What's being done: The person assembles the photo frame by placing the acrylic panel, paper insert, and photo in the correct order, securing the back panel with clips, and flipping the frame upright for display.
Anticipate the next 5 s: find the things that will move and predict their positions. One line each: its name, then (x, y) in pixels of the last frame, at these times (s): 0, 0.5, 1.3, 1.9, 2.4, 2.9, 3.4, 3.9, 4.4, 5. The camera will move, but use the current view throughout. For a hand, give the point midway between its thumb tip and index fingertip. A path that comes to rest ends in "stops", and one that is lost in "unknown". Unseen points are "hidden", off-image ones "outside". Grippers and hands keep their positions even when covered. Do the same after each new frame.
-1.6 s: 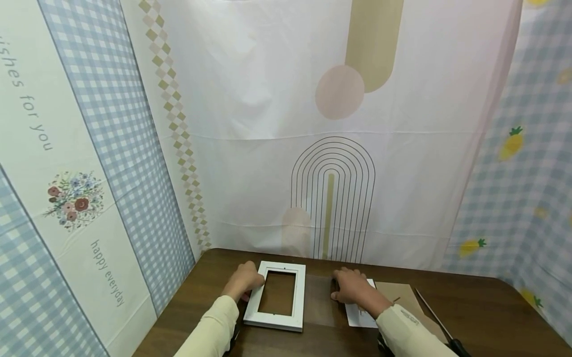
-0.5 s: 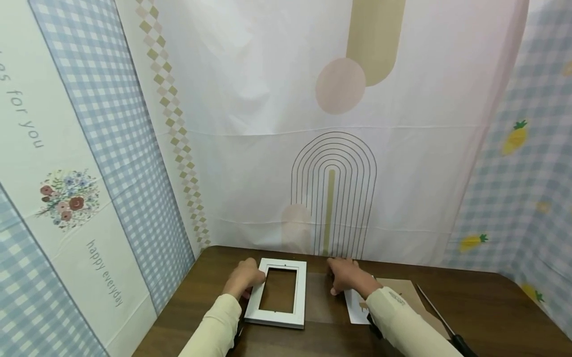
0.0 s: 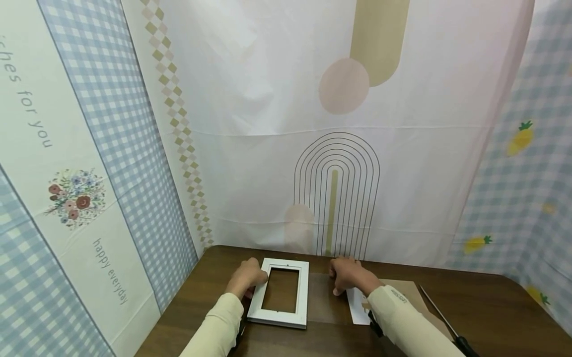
clear acrylic panel: (328, 297) (328, 297) (328, 298) (328, 298) (328, 296) (330, 294) (327, 291) (319, 291) (310, 291) (298, 291)
right hand: (335, 285) (335, 283) (335, 283) (337, 282) (339, 278) (340, 274) (337, 271) (330, 272) (323, 272) (314, 271)

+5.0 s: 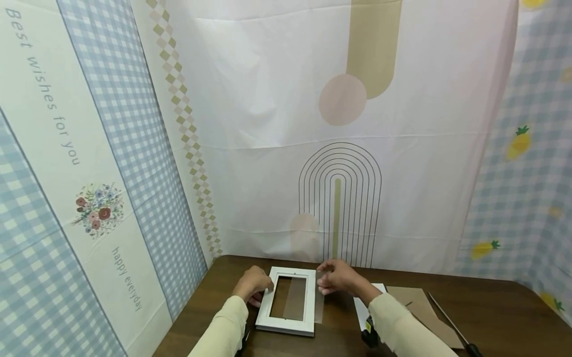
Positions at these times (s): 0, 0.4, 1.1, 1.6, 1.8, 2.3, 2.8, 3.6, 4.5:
clear acrylic panel: (304, 297) (300, 297) (293, 297) (291, 297) stops
right hand: (320, 277) (317, 277) (312, 277) (307, 277) (305, 276) stops

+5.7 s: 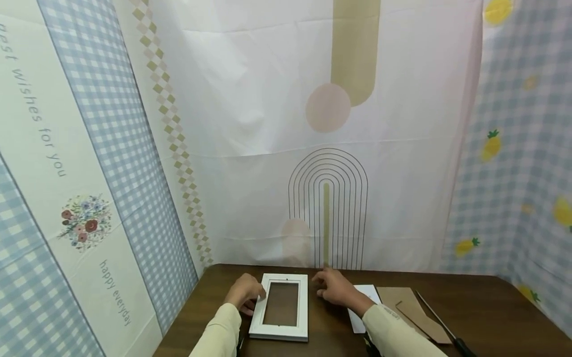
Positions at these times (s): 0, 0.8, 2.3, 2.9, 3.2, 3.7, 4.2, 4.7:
right hand: (318, 286) (331, 290) (346, 300) (347, 301) (348, 303) (349, 307) (353, 301) (355, 298)

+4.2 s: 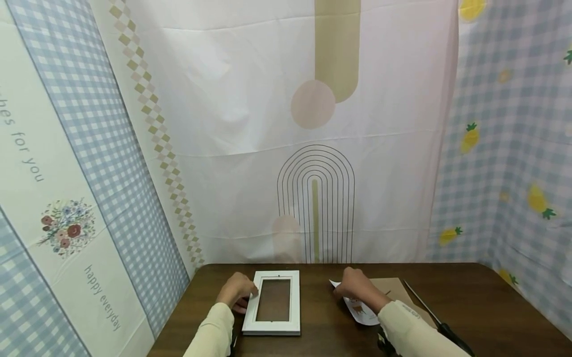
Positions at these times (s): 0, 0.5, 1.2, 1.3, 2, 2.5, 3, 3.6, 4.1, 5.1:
white photo card with deer picture: (356, 302) (358, 303) (355, 299) (354, 299) (351, 295) (339, 283) (332, 282) (324, 284) (317, 287) (303, 286)
right hand: (344, 293) (346, 290) (346, 276) (346, 275) (344, 270) (336, 266) (331, 266) (325, 269) (320, 272) (309, 273)

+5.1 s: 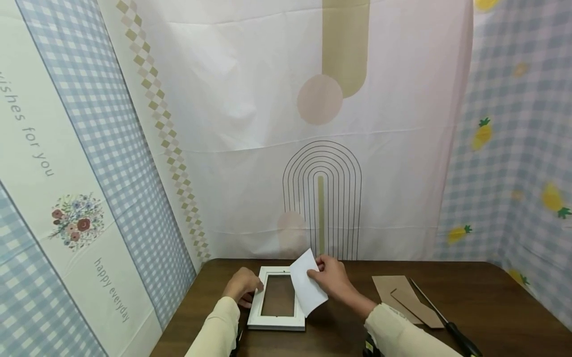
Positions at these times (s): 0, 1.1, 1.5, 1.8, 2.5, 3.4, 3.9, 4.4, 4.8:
white photo card with deer picture: (308, 283) (304, 286) (301, 289) (300, 289) (295, 294) (288, 295) (285, 295) (282, 295) (280, 295)
right hand: (314, 269) (312, 273) (312, 278) (313, 280) (308, 288) (302, 288) (299, 289) stops

